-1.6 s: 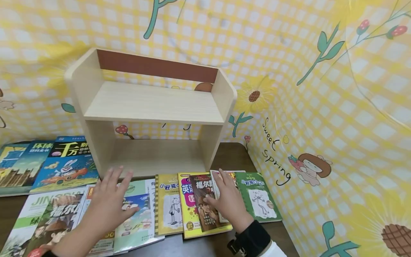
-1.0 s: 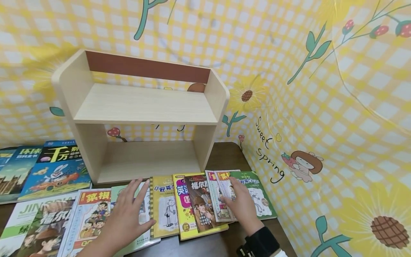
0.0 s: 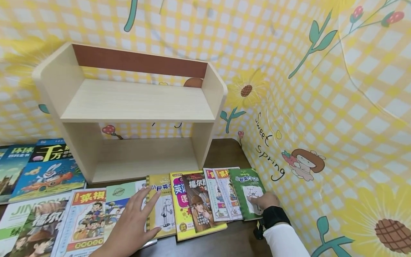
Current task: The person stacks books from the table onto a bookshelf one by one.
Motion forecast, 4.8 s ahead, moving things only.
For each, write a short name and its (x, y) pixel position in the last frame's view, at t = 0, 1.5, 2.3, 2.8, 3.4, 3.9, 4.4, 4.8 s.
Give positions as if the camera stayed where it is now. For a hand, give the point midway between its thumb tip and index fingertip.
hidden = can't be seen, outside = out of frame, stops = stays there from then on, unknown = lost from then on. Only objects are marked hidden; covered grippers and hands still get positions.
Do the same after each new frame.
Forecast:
green Diary of a Wimpy Kid book: (249, 193) hidden (240, 192) (204, 203) (176, 215) (172, 212) (171, 211) (166, 208)
left hand: (156, 209) (158, 210) (157, 205) (157, 200) (146, 195) (142, 196) (142, 197) (134, 195)

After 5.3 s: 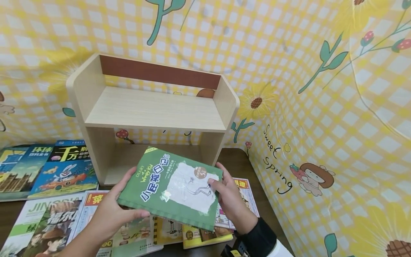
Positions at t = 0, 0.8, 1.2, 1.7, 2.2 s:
green Diary of a Wimpy Kid book: (172, 187) (162, 155) (161, 140) (164, 130) (164, 127)
left hand: (137, 184) (128, 161) (128, 143) (133, 134) (132, 132)
right hand: (208, 170) (195, 165) (191, 148) (191, 137) (188, 136)

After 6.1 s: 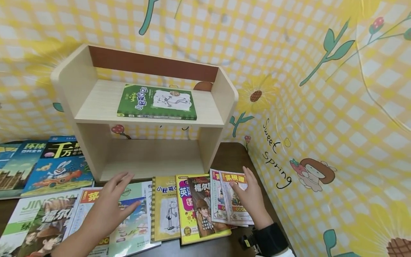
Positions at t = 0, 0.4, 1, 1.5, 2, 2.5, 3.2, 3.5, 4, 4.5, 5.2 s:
white cartoon book with orange-red title banner: (236, 198) (236, 198) (239, 197) (239, 198) (240, 197) (238, 198) (235, 199) (239, 202) (243, 201) (241, 202) (187, 210)
left hand: (132, 188) (133, 201) (131, 208) (133, 210) (134, 211) (139, 211) (139, 211) (138, 211) (138, 211) (141, 213) (144, 212)
right hand: (231, 174) (242, 187) (244, 209) (243, 211) (241, 213) unknown

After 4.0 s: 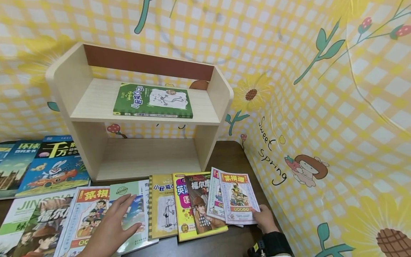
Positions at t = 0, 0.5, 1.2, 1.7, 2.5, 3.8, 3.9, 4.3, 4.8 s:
white cartoon book with orange-red title banner: (239, 198) (237, 199) (186, 206) (172, 213) (166, 201) (153, 182) (154, 180) (154, 174) (156, 175)
left hand: (135, 209) (138, 211) (141, 210) (141, 211) (135, 208) (123, 192) (123, 190) (129, 181) (134, 180)
right hand: (247, 209) (250, 206) (206, 195) (191, 195) (194, 174) (173, 183) (172, 182) (170, 178) (169, 178)

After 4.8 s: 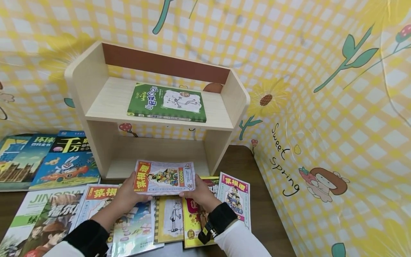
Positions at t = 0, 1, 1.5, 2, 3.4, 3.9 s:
white cartoon book with orange-red title banner: (164, 177) (165, 172) (165, 167) (164, 162) stops
left hand: (143, 181) (143, 181) (142, 173) (141, 170) unknown
right hand: (178, 181) (172, 177) (175, 174) (177, 170) (180, 166) (223, 192)

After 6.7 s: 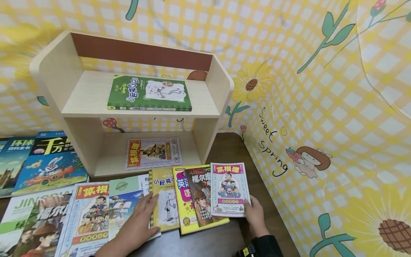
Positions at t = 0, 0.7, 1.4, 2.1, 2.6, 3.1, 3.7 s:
white cartoon book with pink title banner: (229, 189) (196, 208) (178, 216) (173, 211) (170, 198) (162, 183) (155, 170)
left hand: (154, 210) (152, 211) (146, 210) (143, 205) (141, 199) (130, 191) (119, 181)
right hand: (240, 196) (214, 201) (196, 200) (191, 192) (197, 176) (195, 178) (188, 174)

